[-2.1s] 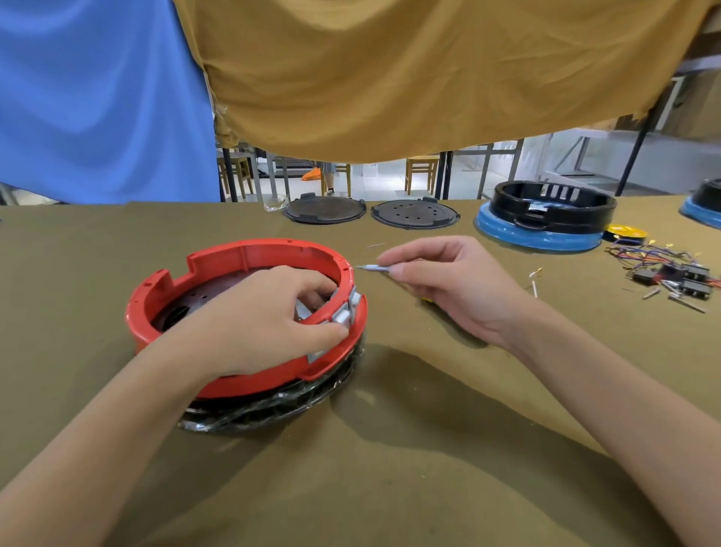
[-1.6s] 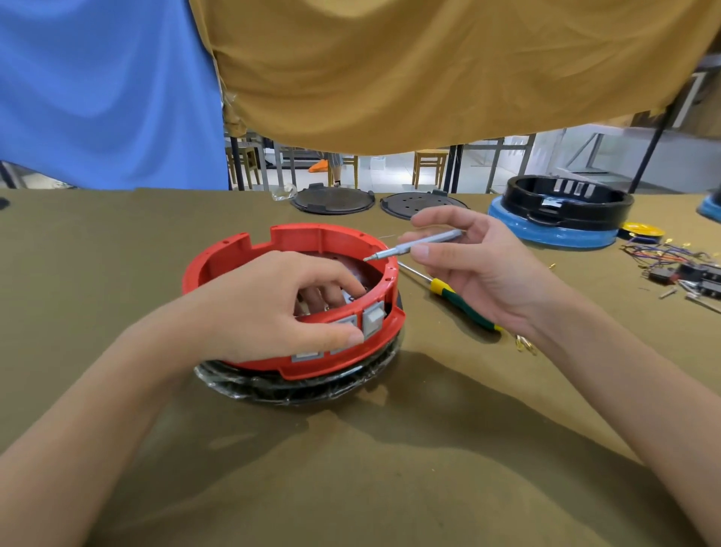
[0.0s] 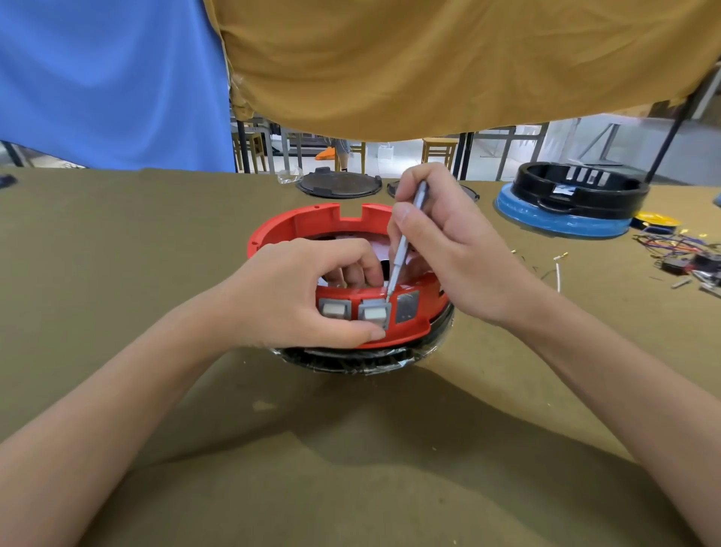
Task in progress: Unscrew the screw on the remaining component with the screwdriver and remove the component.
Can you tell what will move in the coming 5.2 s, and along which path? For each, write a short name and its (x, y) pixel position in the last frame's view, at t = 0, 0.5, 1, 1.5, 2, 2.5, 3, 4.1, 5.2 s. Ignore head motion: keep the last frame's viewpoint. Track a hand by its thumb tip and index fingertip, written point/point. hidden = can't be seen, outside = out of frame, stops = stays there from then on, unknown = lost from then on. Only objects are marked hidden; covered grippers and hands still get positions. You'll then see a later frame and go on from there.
red round appliance housing with black base: (351, 284) (354, 286) (353, 285) (352, 285) (355, 286) (357, 290) (358, 290) (363, 293) (368, 285)
slim silver screwdriver: (406, 239) (391, 251) (394, 237) (373, 263) (371, 262) (360, 288) (376, 284) (371, 293) (420, 252)
gray rocker switch: (374, 314) (374, 316) (377, 315) (380, 313) (382, 315) (384, 316) (389, 317) stops
gray rocker switch: (335, 309) (337, 312) (339, 310) (339, 309) (342, 311) (344, 312) (347, 313) stops
left hand: (385, 331)/(379, 291) (382, 331)/(370, 297) (390, 327)/(379, 292) (389, 324)/(370, 295) (398, 330)/(358, 310) (400, 328)/(387, 299) (401, 329)/(371, 308) (404, 333)/(391, 297) (404, 334)/(357, 310)
right hand: (397, 205)/(397, 210) (381, 220)/(382, 222) (384, 187)/(397, 192) (357, 214)/(367, 212) (360, 218)/(366, 219) (338, 236)/(340, 232) (356, 223)/(351, 222) (343, 235)/(338, 224) (420, 191)/(432, 193)

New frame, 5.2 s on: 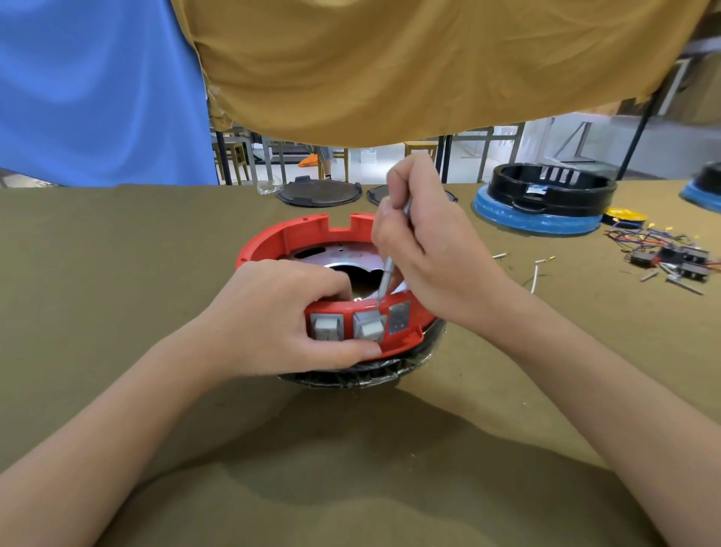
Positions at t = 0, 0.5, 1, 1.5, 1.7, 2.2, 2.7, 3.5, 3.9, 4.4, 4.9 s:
slim silver screwdriver: (391, 262) (395, 278) (399, 273) (387, 289) (381, 306) (381, 314) (384, 297) (389, 292) (389, 267) (352, 301) (360, 293)
left hand: (379, 344)/(334, 322) (387, 342)/(361, 308) (389, 335)/(361, 309) (390, 334)/(354, 313) (387, 331)/(367, 308) (390, 328)/(364, 313) (390, 332)/(350, 317) (394, 334)/(356, 318) (399, 337)/(355, 318) (396, 337)/(371, 302) (398, 343)/(356, 320)
right hand: (389, 202)/(398, 204) (395, 223)/(400, 223) (406, 209)/(412, 217) (393, 210)/(397, 215) (376, 230)/(374, 232) (381, 232)/(383, 230) (395, 212)/(397, 221) (393, 228)/(396, 233) (399, 208)/(400, 215) (328, 229)/(333, 229) (348, 225)/(351, 228)

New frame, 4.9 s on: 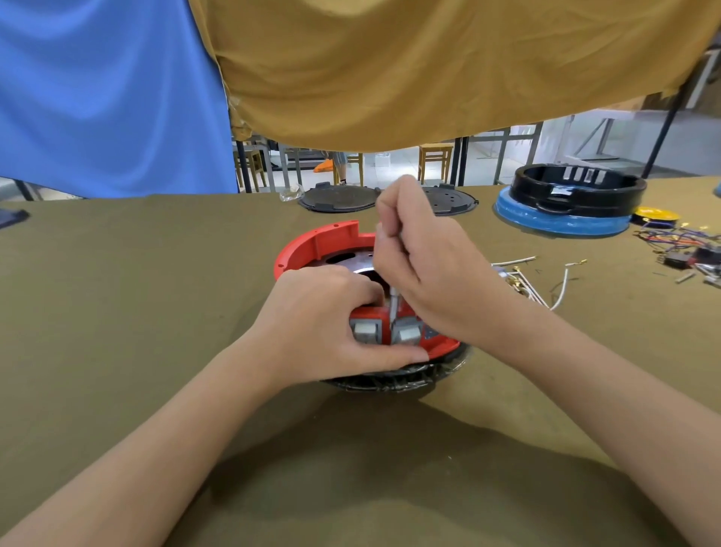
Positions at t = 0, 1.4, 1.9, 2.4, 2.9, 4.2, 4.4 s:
red round appliance housing with black base: (374, 306) (377, 309) (381, 304) (383, 306) (381, 305) (355, 297) (273, 295)
slim silver screwdriver: (394, 298) (391, 313) (432, 290) (423, 290) (433, 296) (447, 253) (451, 237)
gray rocker switch: (408, 332) (411, 333) (413, 332) (414, 336) (415, 333) (405, 319) (368, 276)
left hand: (433, 347)/(388, 325) (426, 350)/(392, 322) (423, 354)/(389, 303) (425, 358)/(396, 334) (424, 357)/(398, 329) (395, 315)/(380, 308) (378, 288)/(349, 281)
right hand: (381, 232)/(386, 235) (361, 246)/(361, 248) (419, 220)/(427, 222) (405, 235)/(413, 236) (434, 215)/(439, 220) (473, 204)/(475, 207) (465, 214)/(472, 213)

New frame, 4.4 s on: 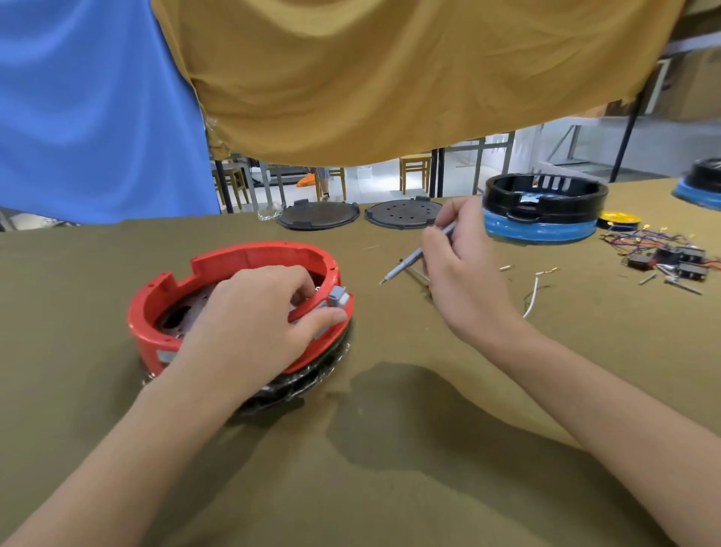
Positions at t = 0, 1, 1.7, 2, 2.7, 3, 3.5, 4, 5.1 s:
red round appliance housing with black base: (242, 323) (234, 331) (237, 331) (236, 332) (227, 337) (232, 340) stops
slim silver screwdriver: (418, 254) (351, 310) (348, 313) (356, 310) (345, 313) (361, 311) (343, 319) (354, 312) (345, 314)
gray rocker switch: (340, 343) (333, 299) (333, 300) (334, 299) (331, 299) (334, 304) stops
left hand: (348, 309)/(321, 302) (339, 308)/(326, 303) (345, 313)/(329, 314) (345, 312)/(327, 315) (339, 312)/(312, 320) (343, 320)/(319, 314) (345, 312)/(311, 322) (346, 323)/(322, 321) (351, 328)/(342, 319)
right hand: (430, 231)/(435, 230) (356, 306)/(377, 323) (344, 320)/(353, 330) (358, 309)/(376, 320) (343, 314)/(357, 325) (365, 311)/(384, 310) (343, 323)/(344, 324) (355, 304)/(353, 310) (344, 318)/(339, 307)

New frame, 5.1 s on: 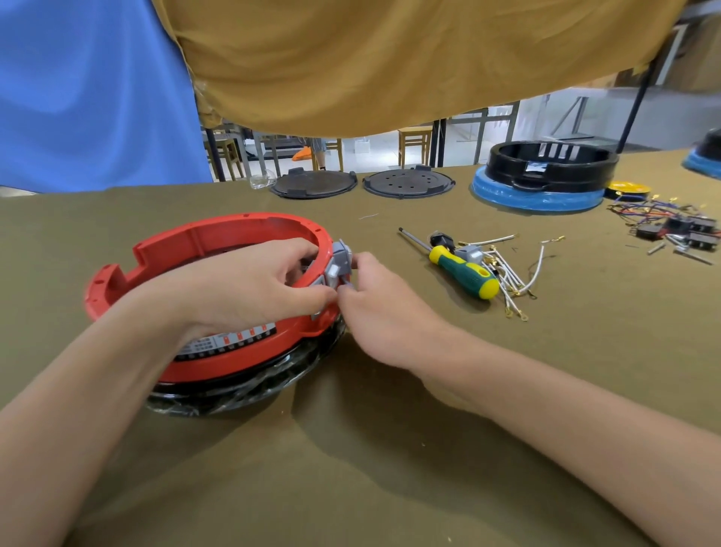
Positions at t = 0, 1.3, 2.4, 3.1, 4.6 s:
red round appliance housing with black base: (220, 309) (248, 302) (275, 287) (340, 269) (341, 272)
slim silver screwdriver: (341, 281) (462, 206) (387, 220) (401, 218) (370, 231)
gray rocker switch: (341, 257) (439, 212) hidden (518, 260) (518, 260)
gray rocker switch: (331, 272) (347, 284) (361, 278) (362, 290) (367, 293)
left hand: (348, 294)/(338, 285) (352, 299)/(350, 284) (346, 283)/(363, 274) (355, 296)/(366, 271) (389, 299)/(356, 283)
right hand: (341, 285)/(335, 275) (433, 223)/(441, 224) (393, 223)/(390, 216) (391, 193)/(383, 225) (347, 190)/(362, 243)

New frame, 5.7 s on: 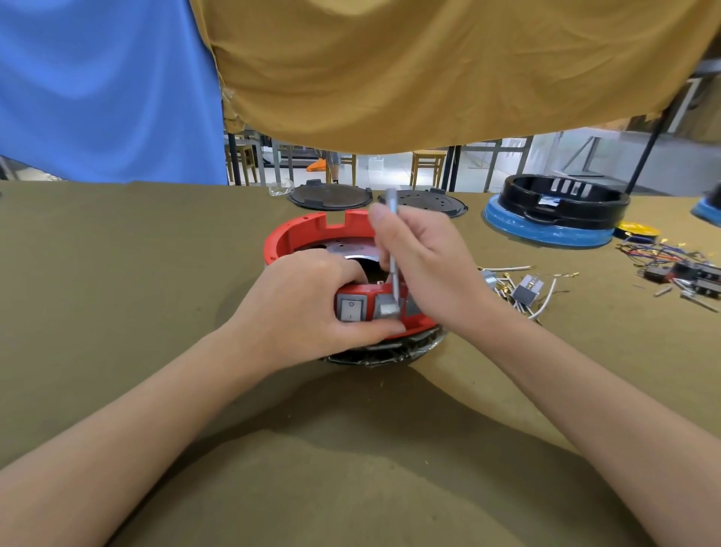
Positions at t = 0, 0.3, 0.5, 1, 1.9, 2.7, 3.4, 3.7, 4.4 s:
slim silver screwdriver: (394, 250) (386, 246) (366, 259) (375, 250) (364, 260) (421, 240) (397, 252) (422, 248) (425, 247)
gray rocker switch: (386, 307) (387, 307) (386, 311) (391, 310) (394, 314) (401, 309) (404, 314) stops
left hand: (407, 318)/(365, 308) (404, 317)/(347, 311) (410, 316)/(379, 300) (409, 316)/(370, 305) (412, 318)/(386, 293) (407, 322)/(381, 293) (404, 326)/(382, 312) stops
right hand: (373, 204)/(382, 261) (371, 214)/(374, 256) (340, 226)/(358, 267) (351, 220)/(367, 258) (336, 226)/(359, 268) (408, 203)/(408, 248) (370, 213)/(395, 262) (409, 211)/(410, 258) (415, 203)/(410, 255)

